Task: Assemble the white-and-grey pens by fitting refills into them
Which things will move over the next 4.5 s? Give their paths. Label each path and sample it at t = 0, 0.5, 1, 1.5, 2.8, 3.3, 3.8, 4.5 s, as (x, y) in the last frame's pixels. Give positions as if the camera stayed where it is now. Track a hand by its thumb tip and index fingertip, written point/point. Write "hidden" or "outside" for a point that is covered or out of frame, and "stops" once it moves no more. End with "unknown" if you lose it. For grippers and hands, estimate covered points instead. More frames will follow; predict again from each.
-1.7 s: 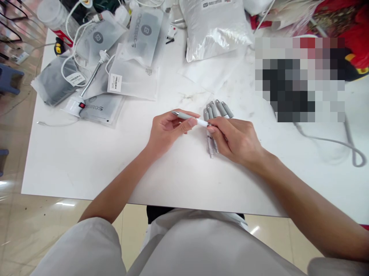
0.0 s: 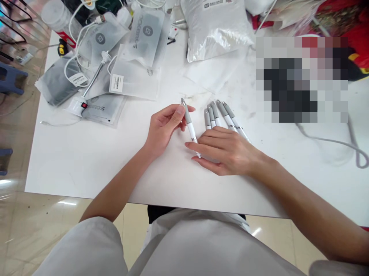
white-and-grey pen: (191, 128) (192, 128) (219, 125) (249, 121) (240, 93) (218, 119) (261, 114) (290, 99)
white-and-grey pen: (208, 126) (208, 126) (208, 126) (208, 126) (202, 135) (193, 132) (187, 132) (189, 131)
left hand: (186, 107)/(193, 114) (189, 110)/(191, 118) (188, 108)/(191, 124) (187, 107)/(189, 122) (211, 148)/(212, 143) (198, 134)/(204, 134) (194, 128)/(202, 126) (194, 128)/(203, 128)

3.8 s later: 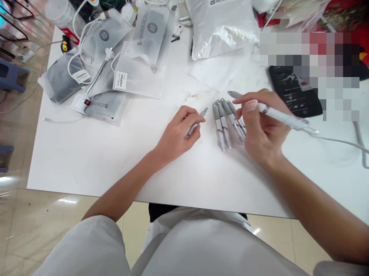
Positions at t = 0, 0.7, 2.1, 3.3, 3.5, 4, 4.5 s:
white-and-grey pen: (270, 112) (299, 97) (262, 98) (258, 84) (241, 99) (246, 105) (246, 105)
white-and-grey pen: (191, 130) (194, 129) (188, 119) (189, 120) (189, 121) (190, 119) (197, 118)
left hand: (199, 127)/(206, 125) (199, 126)/(207, 127) (188, 111)/(187, 88) (190, 113)/(190, 92) (189, 113)/(189, 91) (190, 113)/(192, 97) (201, 117)/(197, 106)
right hand: (247, 105)/(230, 108) outside/(280, 120) (287, 80)/(235, 94) (244, 105)/(233, 87) (235, 110)/(221, 97) (224, 112)/(219, 106) (201, 138)/(203, 129)

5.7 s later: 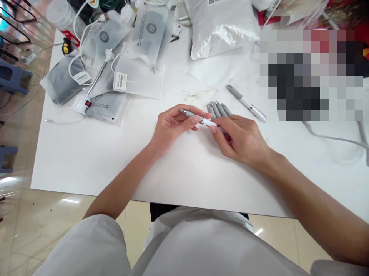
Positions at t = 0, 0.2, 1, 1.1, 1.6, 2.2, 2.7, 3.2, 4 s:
left hand: (202, 120)/(202, 117) (203, 119)/(202, 115) (199, 112)/(204, 115) (199, 112)/(204, 115) (199, 112)/(203, 115) (198, 110)/(200, 119) (198, 116)/(200, 111) (198, 113)/(200, 114) (198, 111)/(195, 120)

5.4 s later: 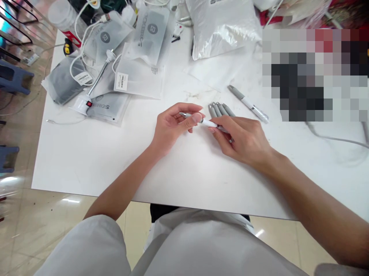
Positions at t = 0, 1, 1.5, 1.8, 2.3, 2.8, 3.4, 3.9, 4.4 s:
left hand: (204, 115)/(202, 112) (207, 123)/(201, 118) (211, 125)/(204, 120) (211, 124)/(202, 123) (209, 126)/(205, 120) (211, 126)/(204, 121) (211, 126)/(204, 125) (211, 126)/(205, 124) (210, 126)/(206, 122)

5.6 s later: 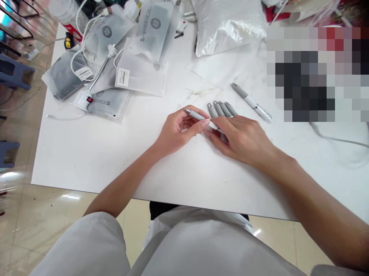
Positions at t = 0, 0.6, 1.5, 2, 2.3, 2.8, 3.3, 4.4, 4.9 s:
left hand: (213, 124)/(208, 121) (214, 128)/(207, 119) (214, 122)/(203, 121) (215, 121)/(202, 121) (214, 122)/(204, 122) (213, 125)/(209, 115) (212, 122)/(210, 118) (210, 119)/(201, 122) (206, 111)/(199, 116)
right hand: (209, 132)/(213, 131) (212, 129)/(211, 128) (215, 126)/(210, 122) (213, 130)/(213, 120) (215, 127)/(211, 123) (214, 128)/(213, 121) (216, 126)/(214, 122) (213, 128)/(211, 123) (215, 127)/(209, 119)

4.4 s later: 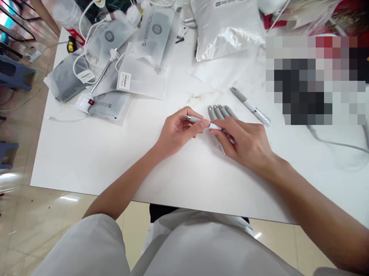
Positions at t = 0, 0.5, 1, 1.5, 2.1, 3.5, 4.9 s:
left hand: (210, 123)/(201, 126) (206, 115)/(199, 119) (206, 115)/(207, 121) (211, 125)/(206, 126) (212, 126)/(206, 127) (210, 121)/(204, 123) (207, 119)/(206, 122)
right hand: (213, 132)/(211, 127) (215, 130)/(209, 122) (217, 131)/(207, 123) (216, 132)/(208, 130) (215, 133)/(208, 129) (218, 131)/(215, 132) (218, 132)/(218, 138)

